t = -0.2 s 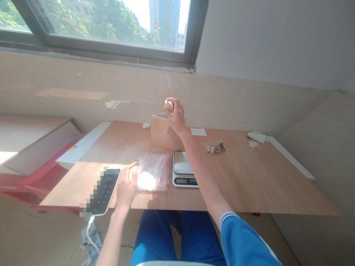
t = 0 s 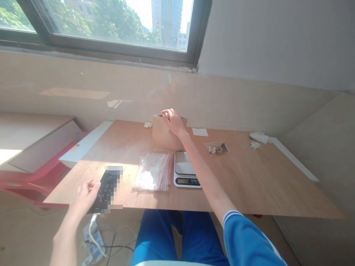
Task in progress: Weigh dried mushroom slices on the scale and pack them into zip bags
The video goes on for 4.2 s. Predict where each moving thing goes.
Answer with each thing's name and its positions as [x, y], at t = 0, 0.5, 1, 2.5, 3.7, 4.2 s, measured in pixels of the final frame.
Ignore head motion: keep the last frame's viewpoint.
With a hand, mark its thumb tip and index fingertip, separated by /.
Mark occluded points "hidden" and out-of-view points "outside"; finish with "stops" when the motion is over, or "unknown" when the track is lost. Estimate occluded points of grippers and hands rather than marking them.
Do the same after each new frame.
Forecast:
clear zip bag with red seal: [216, 149] [216, 149] [216, 149] [214, 148] hidden [218, 158]
bunch of pale and dark mushroom slices: [217, 149] [217, 149] [217, 149] [213, 149] hidden [218, 161]
left hand: [99, 181]/[94, 180] [107, 194]/[99, 181] [102, 182]/[100, 182] [102, 194]/[99, 182] [173, 204]/[180, 203] [185, 202]/[190, 204]
right hand: [164, 114]/[162, 114] [180, 123]/[174, 124] [220, 171]/[214, 171] [213, 141]/[214, 139] unknown

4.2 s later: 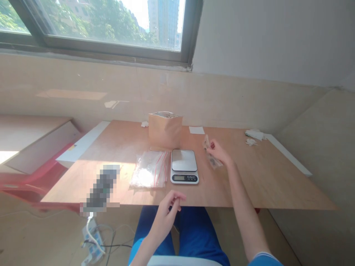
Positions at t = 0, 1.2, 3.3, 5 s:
clear zip bag with red seal: [212, 154] [178, 168] [154, 165] [157, 155]
bunch of pale and dark mushroom slices: [212, 157] [177, 173] hidden [161, 171]
left hand: [180, 197]/[185, 199] [164, 176]/[161, 185] [100, 195]/[94, 184] [102, 178]/[98, 179]
right hand: [206, 150]/[209, 148] [190, 163]/[189, 169] [157, 162]/[156, 159] [154, 158]/[150, 151]

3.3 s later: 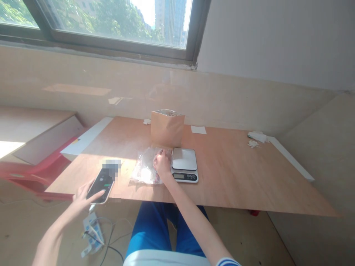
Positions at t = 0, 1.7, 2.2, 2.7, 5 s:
clear zip bag with red seal: [154, 162] [158, 153] [157, 153] [163, 153] [157, 160]
left hand: [101, 188]/[95, 178] [104, 172]/[99, 173] [128, 160]/[134, 159] [155, 154]/[161, 161] [145, 160]/[151, 158]
right hand: [158, 159]/[157, 156] [155, 155]/[151, 148] [155, 154]/[154, 142] [162, 154]/[162, 144] [160, 167]/[159, 168]

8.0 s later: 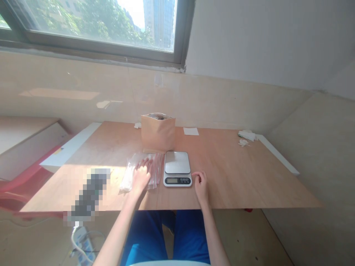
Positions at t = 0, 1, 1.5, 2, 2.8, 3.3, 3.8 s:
left hand: [151, 165]/[153, 161] [164, 197]/[169, 195] [157, 202]/[163, 200] [71, 204]/[75, 201] [74, 201]/[79, 198] [95, 184]/[90, 179] [87, 187]/[86, 182]
right hand: [198, 176]/[193, 177] [190, 180]/[184, 183] [207, 179]/[204, 181] [206, 179]/[202, 181] stops

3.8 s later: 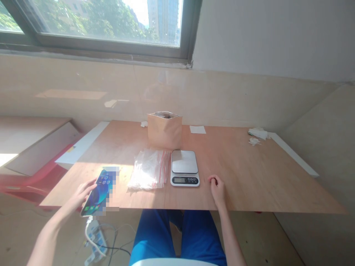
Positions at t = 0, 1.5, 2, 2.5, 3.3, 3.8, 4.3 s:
brown kraft paper pouch: [165, 130] [162, 138] [161, 139] [161, 139] [162, 139] [162, 134] [163, 132]
handful of dried mushroom slices: hidden hidden hidden hidden [170, 129] [201, 159] [212, 174]
left hand: [98, 184]/[97, 180] [153, 127]/[144, 122] [149, 128]/[148, 128] [148, 129]/[147, 129] [149, 125]/[147, 125] [153, 134]/[142, 126] [157, 167]/[156, 159]
right hand: [213, 179]/[209, 181] [161, 128]/[160, 134] [152, 138]/[155, 140] [154, 138]/[150, 140] [174, 129]/[172, 126] [205, 158]/[205, 154] [212, 167]/[212, 166]

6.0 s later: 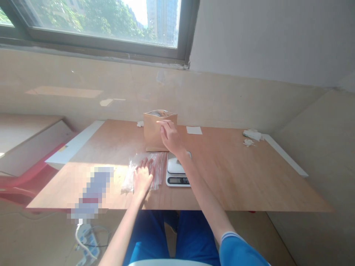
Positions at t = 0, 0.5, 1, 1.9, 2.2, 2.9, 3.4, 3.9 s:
brown kraft paper pouch: [158, 132] [158, 132] [158, 134] [159, 146] stops
left hand: [152, 167]/[152, 160] [151, 170]/[150, 162] [151, 165]/[151, 160] [150, 141]/[149, 142] [151, 140]/[149, 141] [151, 142]/[150, 143] [149, 141]/[148, 143] [147, 142]/[146, 143]
right hand: [164, 129]/[157, 124] [156, 125]/[152, 126] [160, 122]/[156, 119] [161, 145]/[160, 139] [162, 144]/[159, 143] [166, 152]/[163, 152] [166, 149]/[159, 148] [187, 160]/[186, 157]

